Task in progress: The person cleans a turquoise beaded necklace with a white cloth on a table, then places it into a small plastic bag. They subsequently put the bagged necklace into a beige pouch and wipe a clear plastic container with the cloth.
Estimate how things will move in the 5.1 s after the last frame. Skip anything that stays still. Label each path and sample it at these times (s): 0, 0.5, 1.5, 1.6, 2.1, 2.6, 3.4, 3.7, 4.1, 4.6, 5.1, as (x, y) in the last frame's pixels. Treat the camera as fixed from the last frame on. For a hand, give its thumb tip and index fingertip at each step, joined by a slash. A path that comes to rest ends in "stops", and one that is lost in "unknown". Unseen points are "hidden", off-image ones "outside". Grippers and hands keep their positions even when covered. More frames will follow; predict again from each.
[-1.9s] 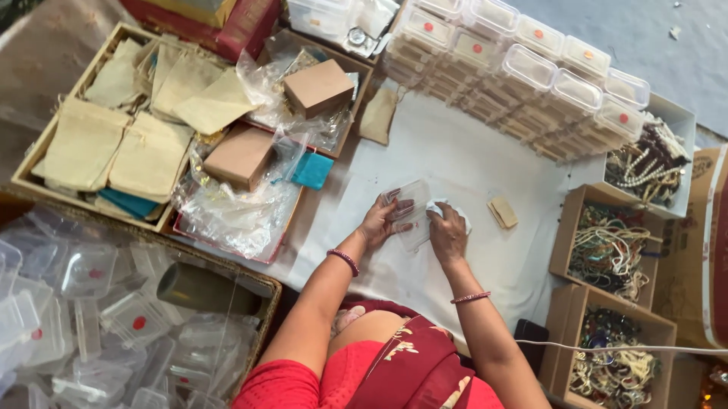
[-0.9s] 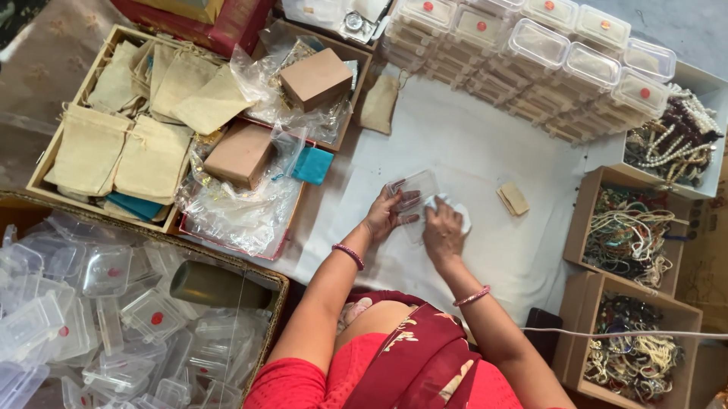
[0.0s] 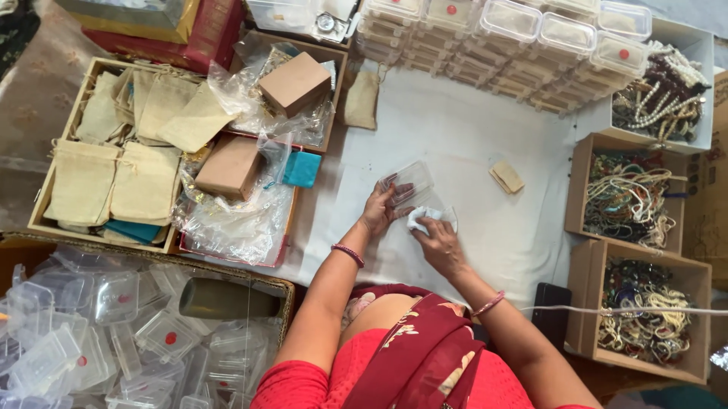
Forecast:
clear plastic hinged container: (417, 195) (418, 188) (396, 189) (395, 194) (419, 194) (428, 193) (417, 183) (416, 186) (409, 182) (420, 181) (429, 188)
white cloth: (423, 218) (408, 200) (413, 171) (407, 179) (443, 196) (453, 161) (428, 195) (430, 178) (416, 170) (411, 187) (541, 152)
left hand: (392, 183)/(397, 175) (392, 182)/(398, 173) (361, 171)/(392, 171) (361, 173)/(390, 172) (403, 186)/(404, 174) (402, 205)/(420, 200) (417, 225)/(404, 179) (420, 225)/(403, 185) (421, 226)/(402, 191) (422, 226)/(401, 187) (421, 220)/(408, 188)
right hand: (422, 235)/(414, 228) (406, 221)/(402, 217) (386, 198)/(398, 162) (382, 217)/(387, 177) (435, 226)/(436, 192) (479, 167)/(481, 175) (415, 205)/(425, 194) (429, 176)/(429, 169) (408, 182)/(413, 164) (413, 198)/(406, 187) (551, 183)/(558, 168)

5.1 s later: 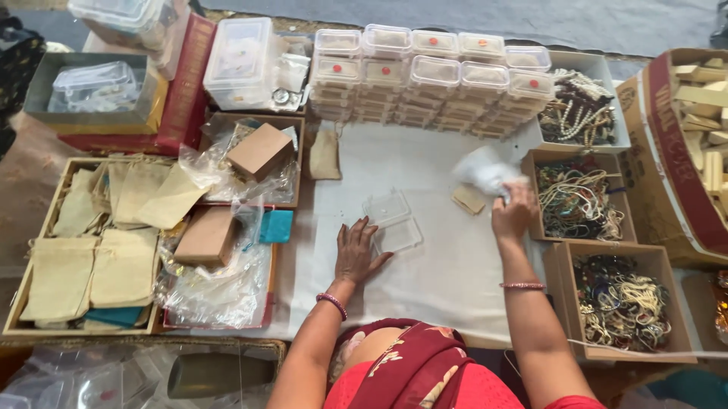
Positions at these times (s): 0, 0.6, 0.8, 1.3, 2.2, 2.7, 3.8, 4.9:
clear plastic hinged container: (392, 223) (395, 220) (392, 219) (390, 221) (392, 231) (396, 233) (383, 237) hidden
white cloth: (487, 174) (525, 183) (525, 183) (525, 183) (525, 183) (525, 183) (393, 215) (394, 220)
beige rectangular pad insert: (468, 200) (447, 196) (411, 216) (389, 232) (393, 231) (396, 234) hidden hidden
left hand: (391, 255)/(373, 226) (386, 251)/(375, 227) (385, 250)/(373, 226) (385, 249)/(373, 227) (387, 250)/(377, 231) (391, 255)/(380, 233) (380, 251)/(373, 224) (377, 245)/(360, 211)
right hand: (503, 200)/(505, 186) (455, 202)/(453, 193) (426, 218)/(419, 208) (401, 231)/(403, 225) (405, 246)/(406, 230) (432, 229)/(437, 207) (376, 245)/(371, 225) (365, 252)/(371, 222)

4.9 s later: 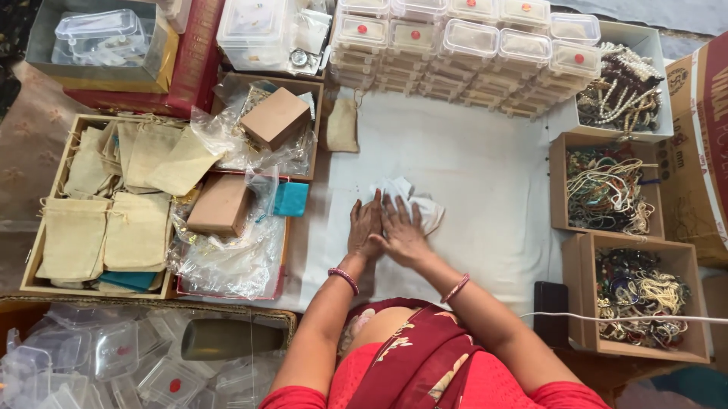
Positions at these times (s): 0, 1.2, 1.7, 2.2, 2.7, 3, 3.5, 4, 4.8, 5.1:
clear plastic hinged container: hidden (404, 215) (401, 217) (396, 218) (407, 217) (418, 214) (397, 222) (420, 224) (393, 222) (398, 211)
white cloth: (409, 202) (434, 193) (433, 204) (419, 199) (437, 212) (465, 190) (413, 197) (402, 201) (416, 193) (425, 179)
left hand: (390, 226)/(374, 190) (402, 239)/(378, 191) (399, 239)/(376, 192) (397, 237)/(377, 192) (402, 239)/(394, 198) (411, 217)/(400, 209) (385, 204)/(403, 222) (377, 207)/(401, 211) (380, 207)/(402, 224) (379, 207)/(406, 225)
right hand: (377, 233)/(384, 202) (425, 212)/(423, 200) (423, 224)/(416, 217) (397, 225)/(396, 201) (423, 234)/(429, 210) (460, 211)/(466, 193) (401, 219)/(399, 201) (382, 232)/(383, 204) (389, 211)/(388, 187) (405, 190)/(414, 168)

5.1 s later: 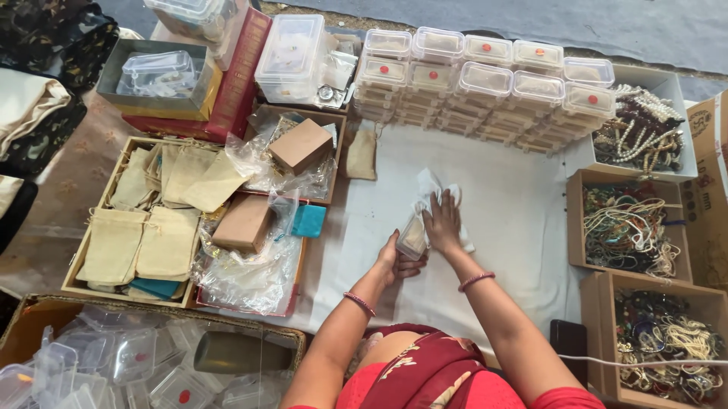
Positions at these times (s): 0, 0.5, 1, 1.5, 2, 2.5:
clear plastic hinged container: (414, 235) (419, 234) (412, 239) (409, 244) (405, 248) (404, 240)
white cloth: (441, 204) (432, 237) (424, 242) (424, 228) (426, 239) (421, 227)
left hand: (395, 230)/(421, 249) (398, 229)/(416, 243) (418, 241)/(414, 224) (415, 265)/(391, 216) (411, 259)/(389, 215) (410, 256)/(390, 211)
right hand: (422, 215)/(431, 194) (420, 248)/(438, 229) (432, 251)/(429, 232) (427, 248)/(416, 230) (426, 259)/(411, 246) (410, 250)/(398, 239)

